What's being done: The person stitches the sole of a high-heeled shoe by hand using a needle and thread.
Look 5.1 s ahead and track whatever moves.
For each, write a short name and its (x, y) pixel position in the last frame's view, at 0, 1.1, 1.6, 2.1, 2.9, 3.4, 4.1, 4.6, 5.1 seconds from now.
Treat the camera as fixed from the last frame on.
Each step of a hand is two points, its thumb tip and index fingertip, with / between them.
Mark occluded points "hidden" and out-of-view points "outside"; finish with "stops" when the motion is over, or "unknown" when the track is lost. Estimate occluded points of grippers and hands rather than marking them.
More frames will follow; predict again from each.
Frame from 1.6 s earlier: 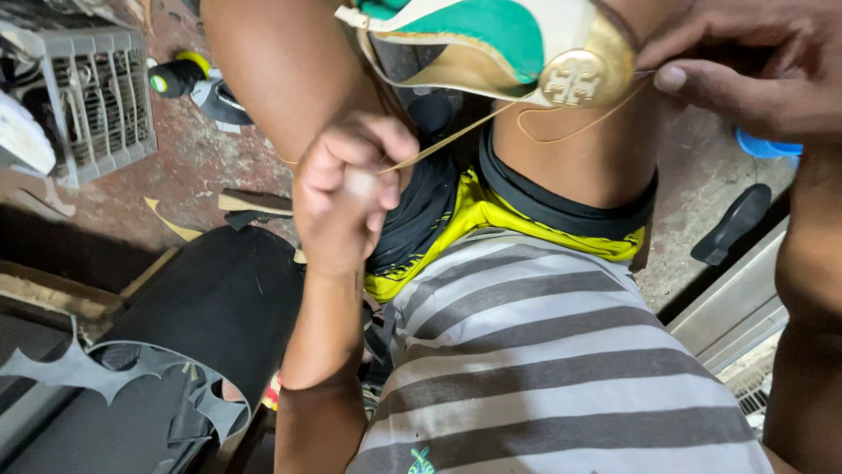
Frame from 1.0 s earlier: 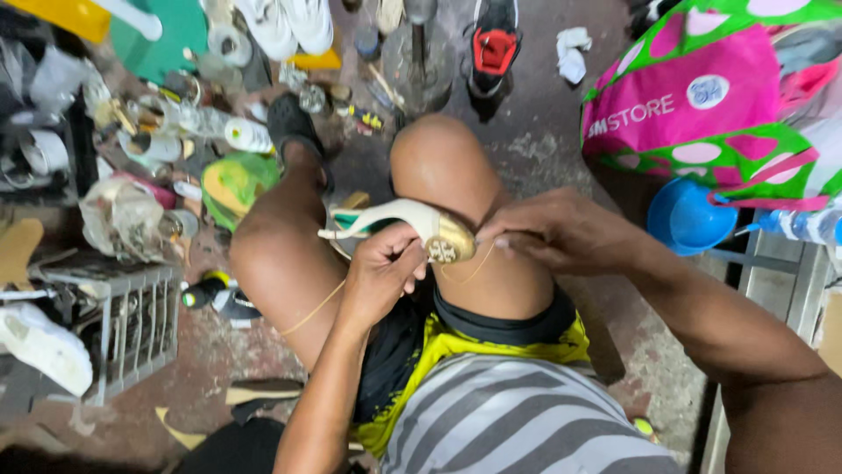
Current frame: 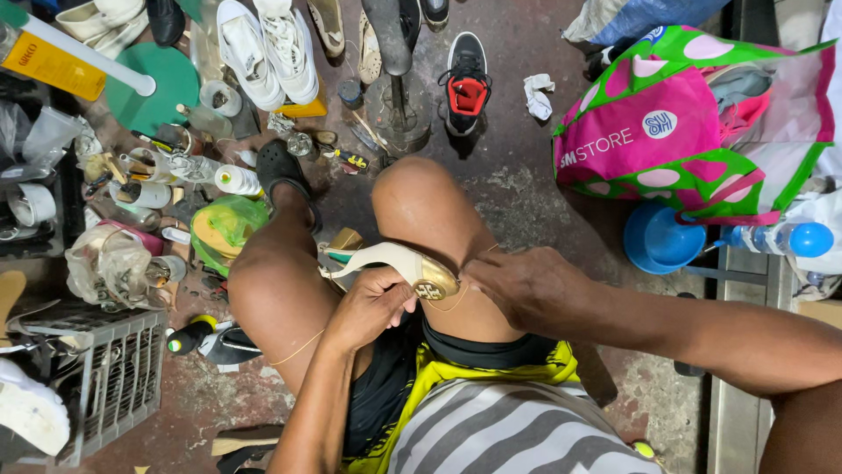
tan stitching thread: (303, 349) (435, 294) (434, 295) (434, 294) (451, 280) (426, 284) (425, 281) (430, 276) (421, 286)
left hand: (414, 286)/(419, 298) (408, 271)/(411, 281) (408, 273)/(414, 282) (409, 267)/(413, 276) (380, 278)/(383, 267) (405, 305)/(367, 278) (435, 299)/(403, 265) (425, 274)/(417, 269) (409, 282)/(398, 257)
right hand: (494, 291)/(471, 276) (474, 272)/(466, 257) (465, 281)/(487, 254) (458, 281)/(486, 253) (491, 273)/(491, 259) (450, 282)/(460, 270) (437, 277)/(449, 275) (439, 313)/(437, 296) (422, 295)/(438, 286)

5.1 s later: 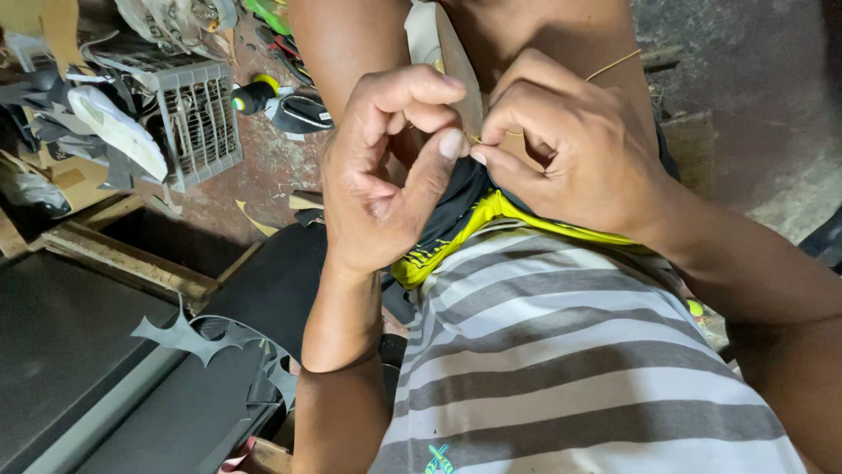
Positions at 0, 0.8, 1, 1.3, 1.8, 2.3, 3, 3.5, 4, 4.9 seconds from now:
cream and gold high-heeled shoe: (442, 59) (442, 59) (442, 59) (442, 59) (442, 59) (442, 59) (442, 59) (442, 59) (442, 59) (461, 109)
stitching awl with wooden handle: hidden hidden hidden hidden outside (659, 161) hidden hidden hidden (507, 182)
tan stitching thread: (474, 138) (505, 186) (508, 188) (643, 137) (511, 159) (554, 168) (550, 191) (526, 179) (569, 179) (494, 137)
left hand: (454, 129)/(440, 83) (477, 192)/(499, 129) (494, 210)/(511, 124) (499, 223)/(474, 86) (499, 238)/(471, 107) (508, 228)/(485, 103) (490, 224)/(459, 103) (497, 231)/(478, 112) (499, 236)/(493, 134) (450, 213)/(431, 172)
right hand: (475, 150)/(502, 142) (539, 196)/(533, 194) (532, 191)/(523, 185) (474, 191)/(491, 180) outside (671, 130)/(646, 127) (586, 189)/(587, 132) (530, 239)/(507, 175) (575, 219)/(561, 156) (475, 212)/(475, 125)

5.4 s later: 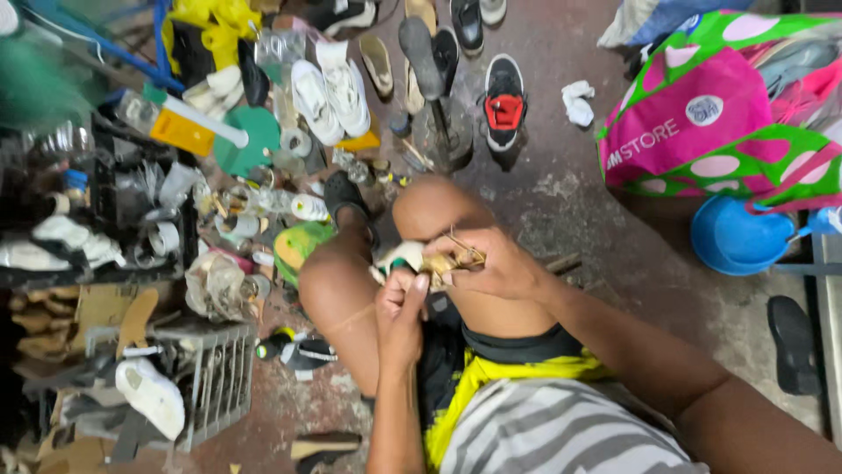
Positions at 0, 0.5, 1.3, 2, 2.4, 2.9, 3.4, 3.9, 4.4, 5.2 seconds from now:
cream and gold high-heeled shoe: (414, 261) (418, 262) (407, 256) (398, 248) (390, 243) (385, 242) (390, 247) (387, 234) (414, 252) (405, 264)
stitching awl with wooden handle: (467, 259) (484, 245) (483, 246) (467, 238) (443, 243) (450, 243) (450, 223) (452, 205) (484, 221) (472, 253)
tan stitching thread: (454, 248) (413, 281) (434, 286) (472, 236) (441, 241) (441, 258) (443, 239) (439, 246) (485, 268) (342, 328)
left hand: (422, 281)/(413, 303) (379, 300)/(367, 334) (426, 276)/(421, 286) (412, 268)/(421, 279) (395, 276)/(398, 297) (409, 270)/(407, 275) (419, 274)/(421, 278) (411, 274)/(407, 295) (484, 298)/(436, 313) (434, 289)/(426, 277)
right hand: (450, 279)/(431, 253) (458, 278)/(443, 247) (457, 279)/(441, 245) (446, 294)/(425, 213) (414, 274)/(402, 239) (426, 282)/(411, 238) (437, 210)/(451, 227) (439, 211)/(460, 234) (470, 227)/(494, 249) (456, 236)/(461, 253)

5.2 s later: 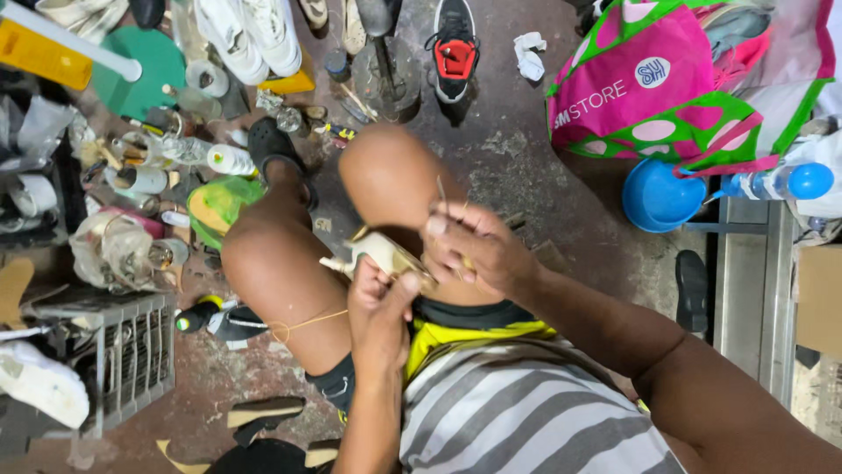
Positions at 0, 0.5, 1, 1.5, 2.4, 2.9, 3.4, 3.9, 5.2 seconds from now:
cream and gold high-heeled shoe: (384, 253) (345, 239) (332, 239) (245, 214) (318, 208) (340, 213) (371, 207) (372, 200) (375, 214)
stitching awl with wooden handle: (454, 237) (578, 195) (652, 171) hidden hidden (448, 233) hidden hidden hidden
tan stitching thread: (309, 323) (490, 202) (516, 196) (462, 204) (377, 252) (293, 342) (318, 321) (314, 314) (385, 270)
left hand: (407, 273)/(397, 259) (316, 272)/(326, 211) (300, 290)/(310, 218) (210, 267)/(213, 226) (326, 233)/(316, 194) (400, 252)/(376, 217) (447, 264)/(407, 229) (408, 243)/(412, 224) (345, 269)/(342, 254)
right hand: (437, 219)/(441, 237) (592, 158)/(581, 174) (625, 139)/(615, 143) (645, 247)/(637, 251) (391, 282)/(391, 271) (436, 197)/(417, 206) (432, 191)/(442, 212) (411, 237)/(435, 216) (423, 222)/(438, 205)

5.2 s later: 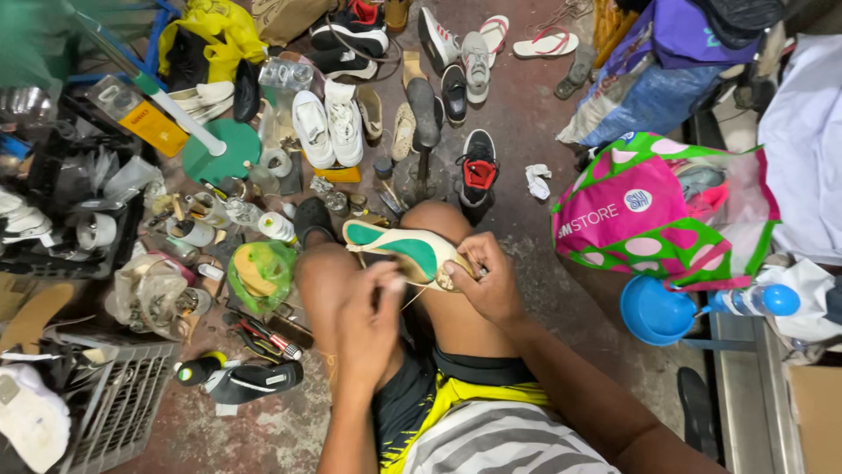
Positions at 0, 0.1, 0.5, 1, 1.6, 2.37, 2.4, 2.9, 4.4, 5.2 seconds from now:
cream and gold high-heeled shoe: (410, 253) (406, 251) (411, 254) (362, 233) (353, 238) (362, 268) (362, 266) (363, 256) (395, 247) (379, 249)
stitching awl with wooden handle: hidden hidden (482, 268) (516, 249) (525, 260) (508, 264) (508, 264) hidden hidden hidden
tan stitching thread: (414, 298) (333, 364) (335, 363) (434, 249) (435, 298) (446, 328) (446, 327) (449, 305) (460, 320) (449, 317)
left hand: (387, 283)/(385, 272) (427, 273)/(426, 267) (450, 263)/(450, 267) (338, 236)/(351, 221) (315, 237)/(346, 223) (333, 271)/(355, 252) (335, 271)/(355, 253) (345, 265)/(356, 252) (375, 264)/(393, 234) (365, 268)/(378, 238)
right hand: (450, 266)/(465, 253) (449, 266)/(463, 252) (457, 263)/(464, 250) (489, 241)/(492, 250) (504, 242)/(501, 249) (482, 251)/(483, 255) (483, 251)/(484, 254) (511, 214)/(508, 218) (445, 290)/(447, 280) (433, 296)/(434, 294)

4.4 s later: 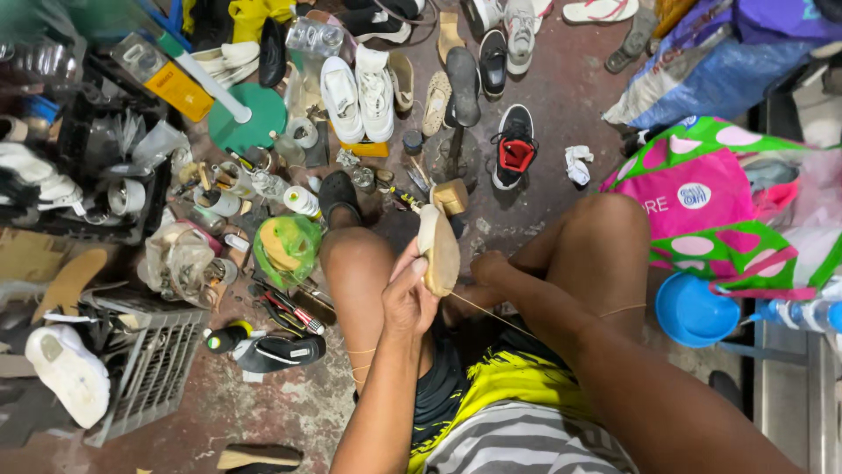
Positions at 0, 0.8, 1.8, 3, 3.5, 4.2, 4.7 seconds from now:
cream and gold high-heeled shoe: (439, 241) (422, 242) (412, 236) (384, 240) (379, 245) (388, 247) (398, 248)
stitching awl with wooden handle: hidden hidden (531, 281) hidden (415, 312) (430, 302) (412, 287)
tan stitching thread: (489, 313) (478, 310) (458, 344) (464, 271) (483, 286) (488, 273) (419, 297)
left hand: (418, 259)/(436, 227) (407, 262)/(420, 230) (379, 255)/(408, 212) (355, 260)/(375, 220) (353, 283)/(377, 230) (370, 276)/(383, 231) (385, 270)/(393, 230)
right hand: (476, 281)/(478, 271) (464, 287)/(464, 285) (531, 254)/(516, 260) (513, 236)/(504, 229) (401, 305)/(378, 295) (414, 294)/(389, 287) (433, 291)/(403, 277)

